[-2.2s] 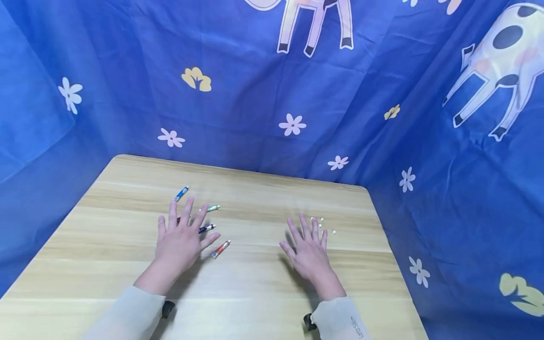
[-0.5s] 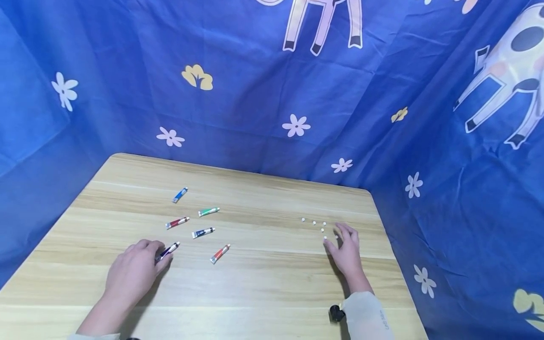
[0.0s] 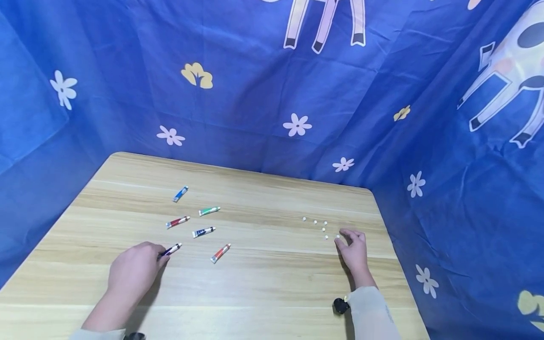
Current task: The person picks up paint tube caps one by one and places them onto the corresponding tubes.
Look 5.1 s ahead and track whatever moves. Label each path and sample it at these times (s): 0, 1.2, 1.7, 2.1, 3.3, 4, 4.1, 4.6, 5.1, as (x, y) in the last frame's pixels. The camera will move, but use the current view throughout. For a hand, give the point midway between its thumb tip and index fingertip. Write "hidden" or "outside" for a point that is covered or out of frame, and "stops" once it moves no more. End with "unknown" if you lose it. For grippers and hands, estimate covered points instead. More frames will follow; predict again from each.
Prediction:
purple paint tube: (171, 250) (173, 250) (172, 250) (170, 250) (170, 237) (193, 230) (195, 227) (209, 229) (220, 231)
small white tube cap: (337, 236) (338, 235) (339, 233) (346, 232) (357, 235) (361, 229) (357, 227) (334, 217) (312, 220)
left hand: (151, 258) (152, 256) (151, 256) (148, 256) (152, 241) (175, 235) (177, 233) (191, 235) (202, 234)
right hand: (325, 236) (325, 236) (327, 233) (333, 232) (344, 235) (348, 229) (344, 226) (319, 218) (299, 221)

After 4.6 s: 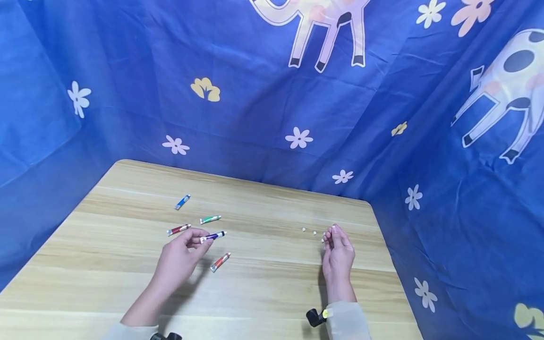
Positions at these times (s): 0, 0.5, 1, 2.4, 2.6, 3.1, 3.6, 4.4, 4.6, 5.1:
purple paint tube: (212, 236) (223, 238) (231, 241) (243, 247) (245, 247) (246, 248) (248, 252) stops
small white tube cap: (334, 226) (312, 228) (295, 232) (258, 245) (258, 246) (258, 248) (260, 253) stops
left hand: (195, 241) (205, 241) (213, 245) (225, 249) (227, 249) (228, 250) (231, 251) stops
right hand: (320, 227) (300, 230) (281, 233) (243, 245) (243, 246) (244, 249) (245, 254) (248, 248) (246, 253) (247, 255)

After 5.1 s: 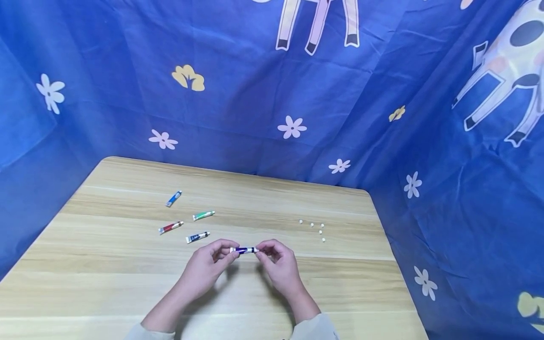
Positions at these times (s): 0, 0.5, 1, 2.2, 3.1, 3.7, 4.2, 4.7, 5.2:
purple paint tube: (243, 250) (244, 250) (244, 253) (243, 256) (247, 252) (245, 241) (244, 233) (244, 225) (248, 217)
small white tube cap: (257, 249) (257, 249) (256, 251) (254, 254) (258, 252) (255, 241) (252, 234) (252, 225) (256, 217)
left hand: (224, 252) (225, 252) (226, 256) (225, 261) (229, 257) (225, 242) (224, 232) (225, 224) (228, 217)
right hand: (241, 252) (241, 251) (240, 252) (239, 255) (261, 246) (291, 242) (316, 235) stops

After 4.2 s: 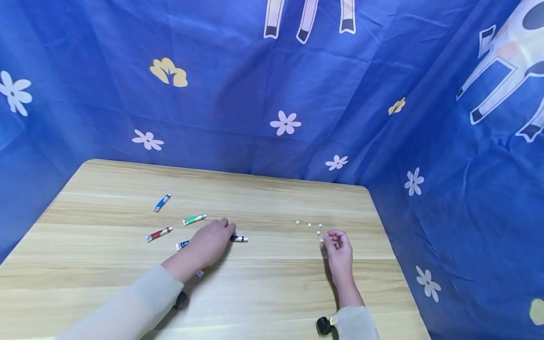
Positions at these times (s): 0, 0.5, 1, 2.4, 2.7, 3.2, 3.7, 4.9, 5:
purple paint tube: (237, 239) (238, 229) (241, 221) (242, 205) stops
orange paint tube: (201, 272) (201, 272) (201, 272) (201, 272) (201, 272) (201, 272) (201, 272) (217, 268) (218, 268)
small white tube cap: (246, 239) (246, 230) (249, 220) (250, 205) stops
left hand: (216, 238) (217, 229) (220, 221) (223, 206) (222, 206) (217, 194) (198, 214) (198, 273) (198, 273)

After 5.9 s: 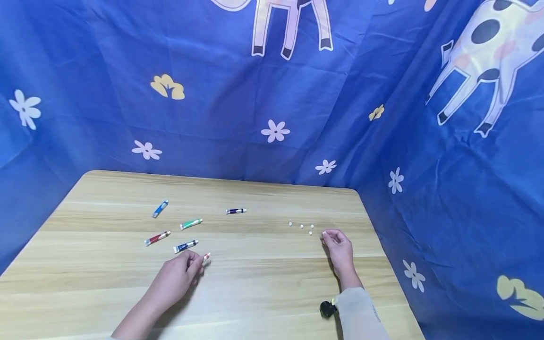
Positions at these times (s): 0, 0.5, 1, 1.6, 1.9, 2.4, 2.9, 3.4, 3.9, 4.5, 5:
orange paint tube: (204, 258) (199, 255) (200, 257) (209, 262) (215, 262) (222, 259) (226, 260) (228, 259) (230, 261) stops
small white tube cap: (324, 232) (329, 232) (328, 234) (318, 230) (305, 231) (283, 240) (266, 249) (252, 256) (245, 260) (244, 262) (243, 264)
left hand: (188, 263) (182, 260) (187, 260) (196, 265) (201, 267) (205, 261) (209, 263) (211, 263) (211, 264) (213, 266) (212, 269)
right hand: (309, 233) (313, 233) (314, 235) (302, 230) (291, 233) (269, 242) (251, 252) (237, 260) (230, 263) (228, 266) (228, 267)

